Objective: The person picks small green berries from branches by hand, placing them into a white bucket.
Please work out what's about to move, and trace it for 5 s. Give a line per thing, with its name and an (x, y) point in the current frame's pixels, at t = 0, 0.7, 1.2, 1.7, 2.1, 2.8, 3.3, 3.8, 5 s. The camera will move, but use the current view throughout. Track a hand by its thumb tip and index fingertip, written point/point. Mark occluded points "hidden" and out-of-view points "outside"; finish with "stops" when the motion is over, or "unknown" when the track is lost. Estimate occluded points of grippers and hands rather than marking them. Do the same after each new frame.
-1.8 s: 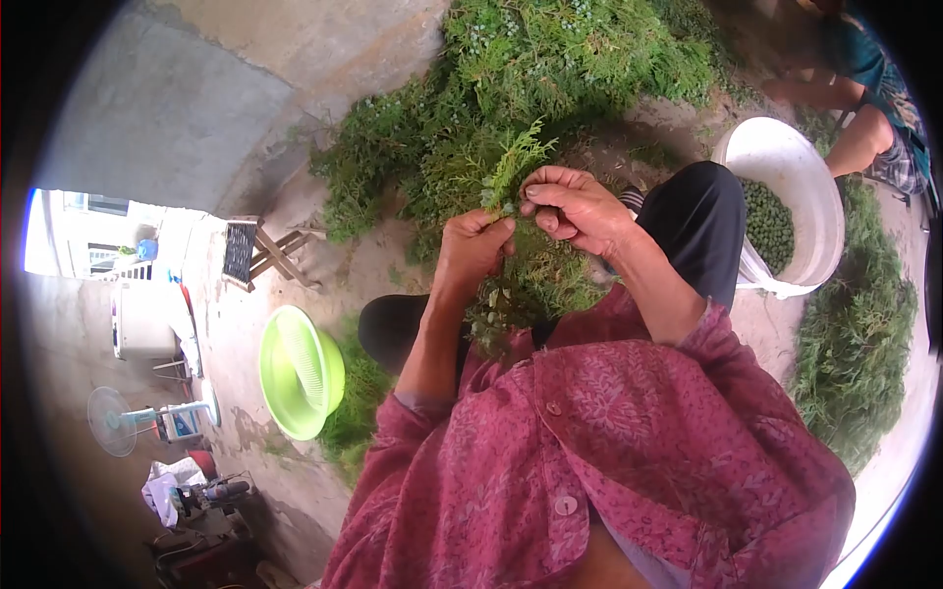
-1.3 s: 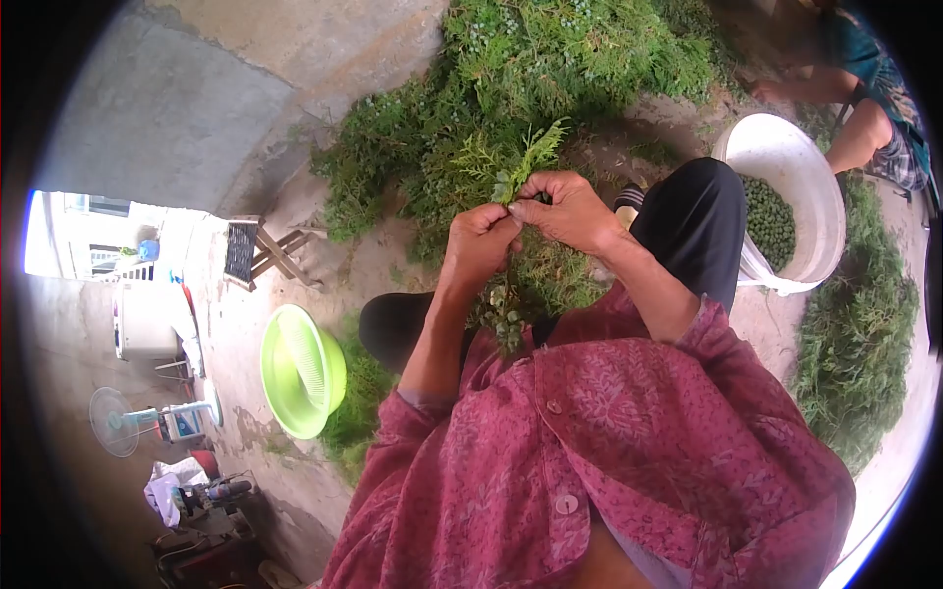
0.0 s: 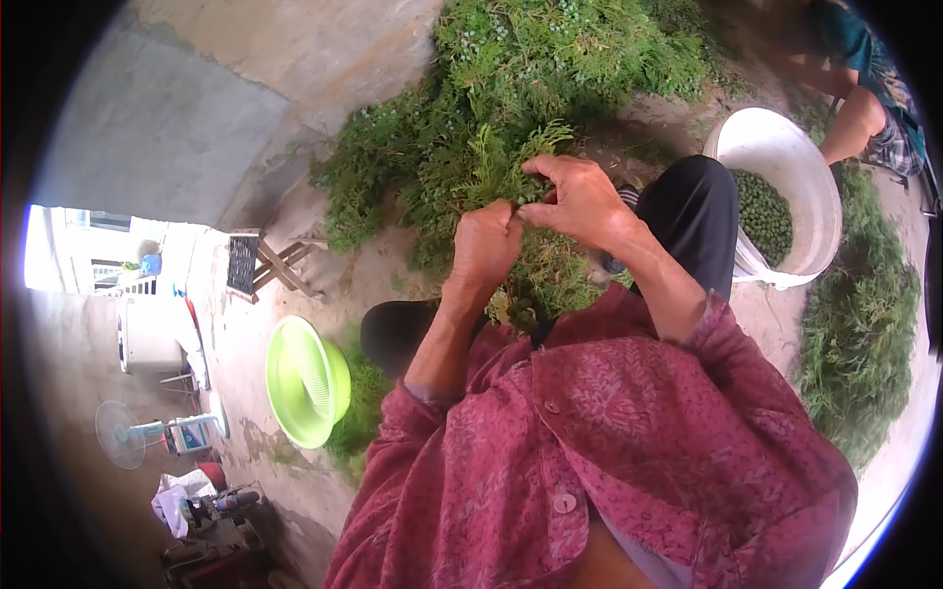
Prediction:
green cypress branch with berries: (504, 180) (507, 183) (494, 186) (500, 177) (468, 173) (474, 176) (473, 191) (456, 203) (411, 95)
left hand: (511, 215)/(507, 221) (516, 220)/(509, 225) (502, 219)/(494, 226) (507, 217)/(502, 222) (476, 197)/(480, 206) (434, 182)/(444, 181) (472, 214)/(484, 193) (488, 222)/(497, 187) (423, 98)/(435, 92)
right hand: (533, 207)/(534, 172) (560, 214)/(548, 209) (579, 171)/(565, 168) (524, 212)/(538, 203) (705, 133)/(696, 122) (545, 201)/(542, 203) (507, 189)/(510, 185) (464, 173)/(478, 172) (462, 112)/(464, 111)

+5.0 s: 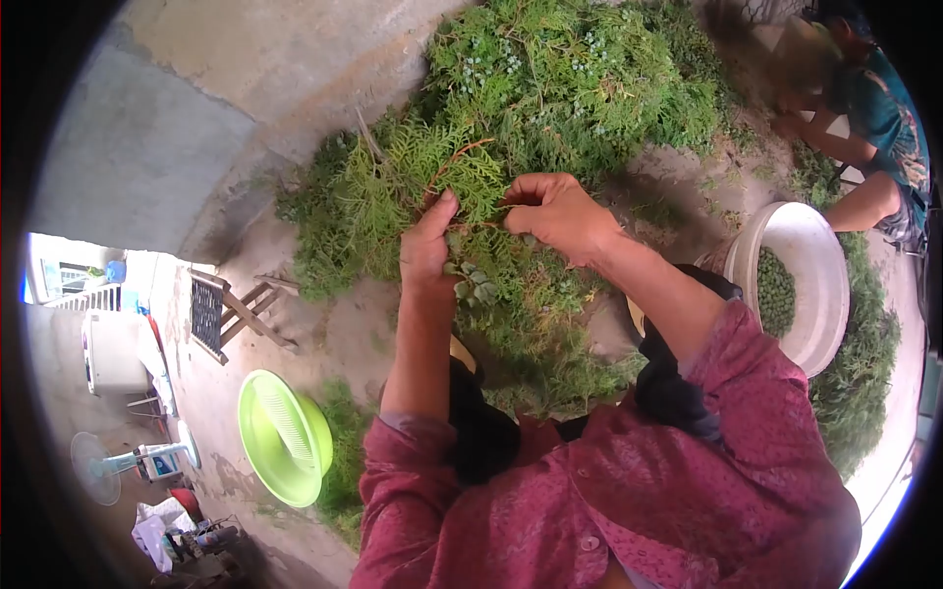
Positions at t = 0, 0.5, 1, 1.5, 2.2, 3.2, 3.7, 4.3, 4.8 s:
green cypress branch with berries: (430, 184) (435, 189) (387, 200) (413, 208) (408, 210) (434, 187) (400, 186) (395, 186) (413, 180)
left hand: (448, 192)/(463, 179) (440, 185)/(454, 175) (380, 199)/(392, 187) (417, 193)/(436, 183) (402, 203)/(417, 189) (427, 186)/(457, 182) (399, 188)/(417, 182) (393, 191)/(413, 192) (423, 187)/(435, 176)
right hand: (507, 223)/(505, 217) (528, 204)/(517, 188) (503, 194)/(505, 203) (491, 218)/(510, 236) (513, 209)/(506, 209) (514, 224)/(501, 218) (493, 227)/(494, 211) (504, 221)/(501, 230) (483, 210)/(484, 213)

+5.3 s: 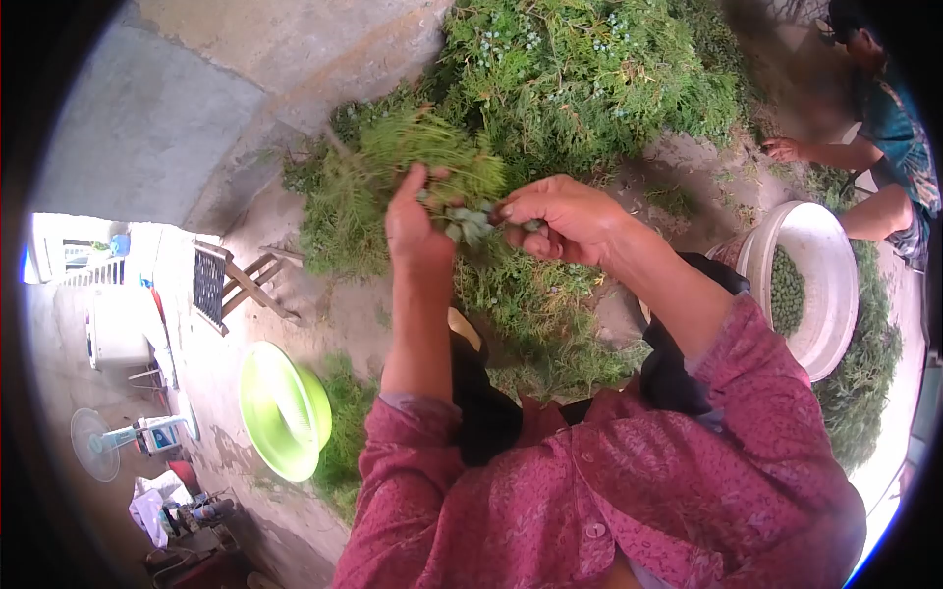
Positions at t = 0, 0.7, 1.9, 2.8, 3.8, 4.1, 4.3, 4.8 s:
green cypress branch with berries: (413, 159) (419, 155) (441, 157) (411, 169) (376, 186) (384, 187) (351, 187) (355, 195)
handful of small green berries: hidden hidden hidden hidden hidden hidden (527, 306) (508, 302)
left hand: (423, 162)/(435, 154) (430, 163)/(444, 157) (495, 182)/(504, 173) (459, 173)/(464, 165) (440, 188)/(457, 192) (457, 192)/(467, 198) (413, 185)/(424, 193) (409, 192)/(414, 200)
right hand: (510, 213)/(505, 217) (494, 212)/(501, 222) (516, 204)/(522, 198) (826, 240)/(832, 223) (473, 249)/(476, 243) (477, 265)/(479, 258) (507, 281)/(510, 278) (477, 257)/(485, 238)

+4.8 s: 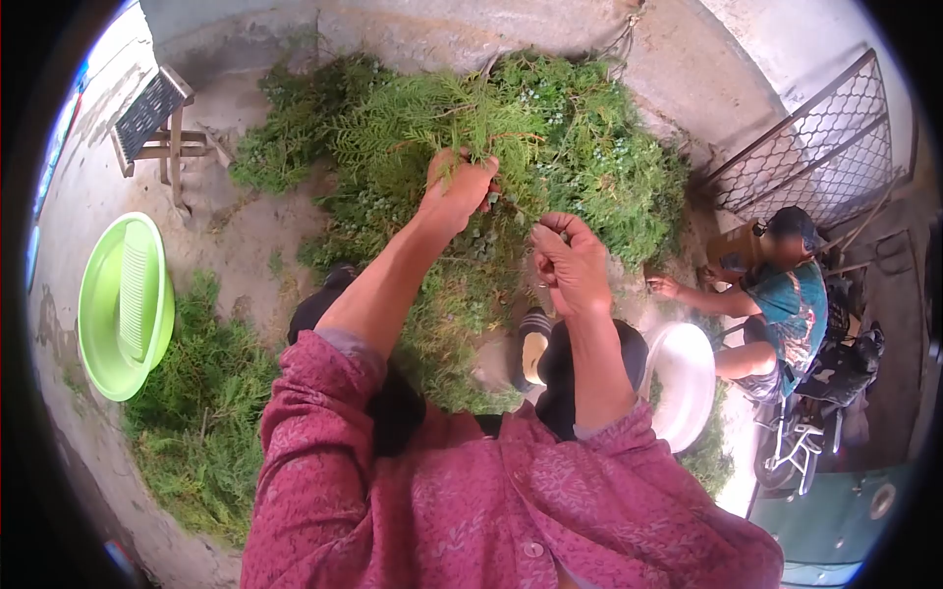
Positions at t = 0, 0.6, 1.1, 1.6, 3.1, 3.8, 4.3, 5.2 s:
green cypress branch with berries: (445, 125) (442, 131) (444, 132) (420, 117) (444, 136) (458, 147) stops
handful of small green berries: (560, 270) (547, 259) (539, 268) (531, 275) hidden hidden hidden hidden
left hand: (494, 156)/(487, 165) (490, 154)/(489, 166) (495, 158)/(487, 163) (462, 128)/(464, 147) (475, 138)/(479, 141) (492, 149)/(493, 150) (495, 153)/(498, 156) (496, 157)/(497, 159)
right hand: (539, 230)/(542, 222) (564, 249)/(545, 241) (518, 211)/(515, 221) (539, 264)/(529, 261) (721, 341)/(723, 332) (538, 237)/(515, 233) (527, 205)/(504, 206) (521, 222)/(506, 224)

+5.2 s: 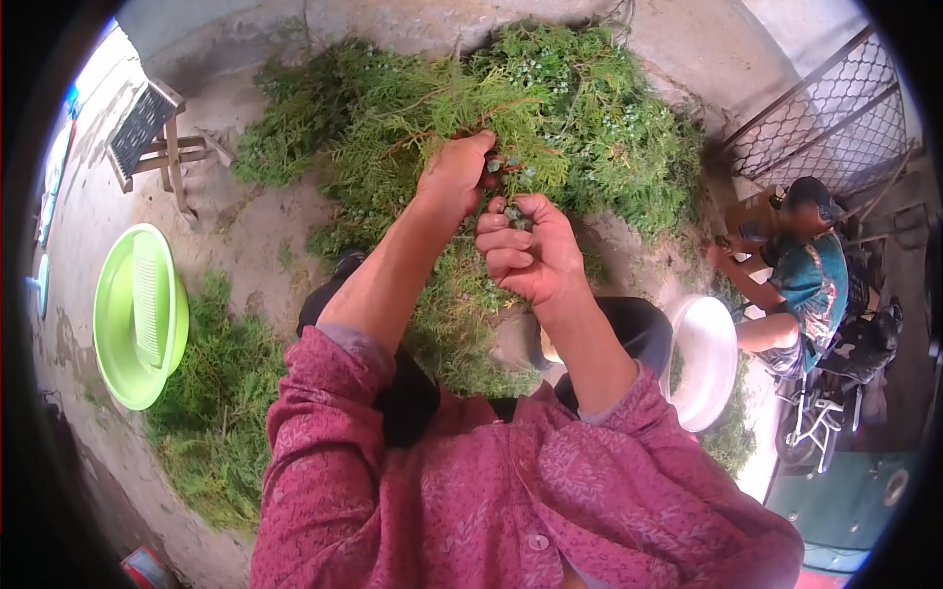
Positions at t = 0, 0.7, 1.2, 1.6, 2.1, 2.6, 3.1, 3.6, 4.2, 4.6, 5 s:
green cypress branch with berries: (454, 121) (455, 116) (449, 115) (449, 118) (413, 106) (426, 113) (442, 115) (445, 118) (408, 106) (439, 109) (481, 128)
handful of small green berries: (517, 219) (508, 230) (504, 226) (502, 238) (480, 285) (515, 246) (512, 226) (518, 227) (546, 237) hidden hidden
left hand: (493, 131)/(494, 133) (488, 122)/(494, 136) (487, 122)/(488, 124) (486, 121)/(487, 129) (454, 106)/(461, 119) (447, 108)/(455, 111) (469, 112)/(479, 121) (475, 118)/(482, 123) (433, 96)/(440, 103) (479, 114)/(481, 117) (522, 143)/(521, 145)
right hand: (522, 199)/(505, 203) (517, 208)/(490, 199) (515, 200)/(487, 193) (494, 206)/(484, 203) (473, 260)/(459, 271) (512, 215)/(507, 212) (515, 181)/(502, 184) (521, 191)/(508, 191) (571, 210)/(549, 203) (747, 323)/(747, 316) (666, 248)/(669, 227)

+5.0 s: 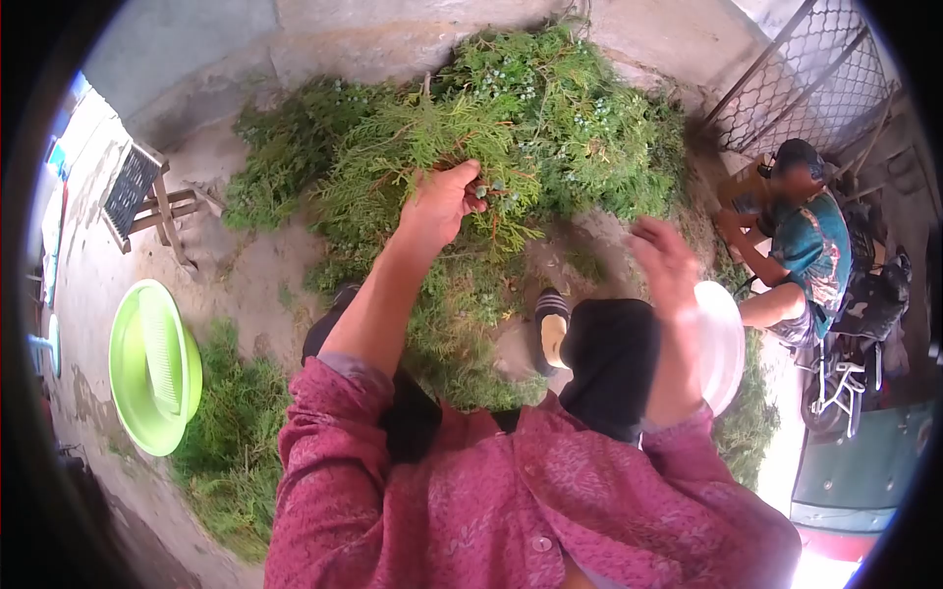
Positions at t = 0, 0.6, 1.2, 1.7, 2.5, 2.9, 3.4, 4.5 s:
green cypress branch with berries: (435, 155) (424, 145) (453, 144) (413, 133) (452, 148) (432, 143) (447, 150) (431, 148)
left hand: (476, 162)/(477, 164) (467, 160)/(473, 171) (489, 170)/(491, 173) (449, 145)/(454, 152) (485, 169)/(488, 172) (477, 168)/(476, 175) (485, 173)/(486, 176) (479, 174)/(473, 182)
right hand: (638, 243)/(640, 221) (501, 221)/(495, 175) (521, 219)/(509, 196) (547, 213)/(532, 213) (515, 214)/(515, 212) (555, 204)/(547, 213) (515, 214)/(515, 205) (502, 203)/(501, 217)

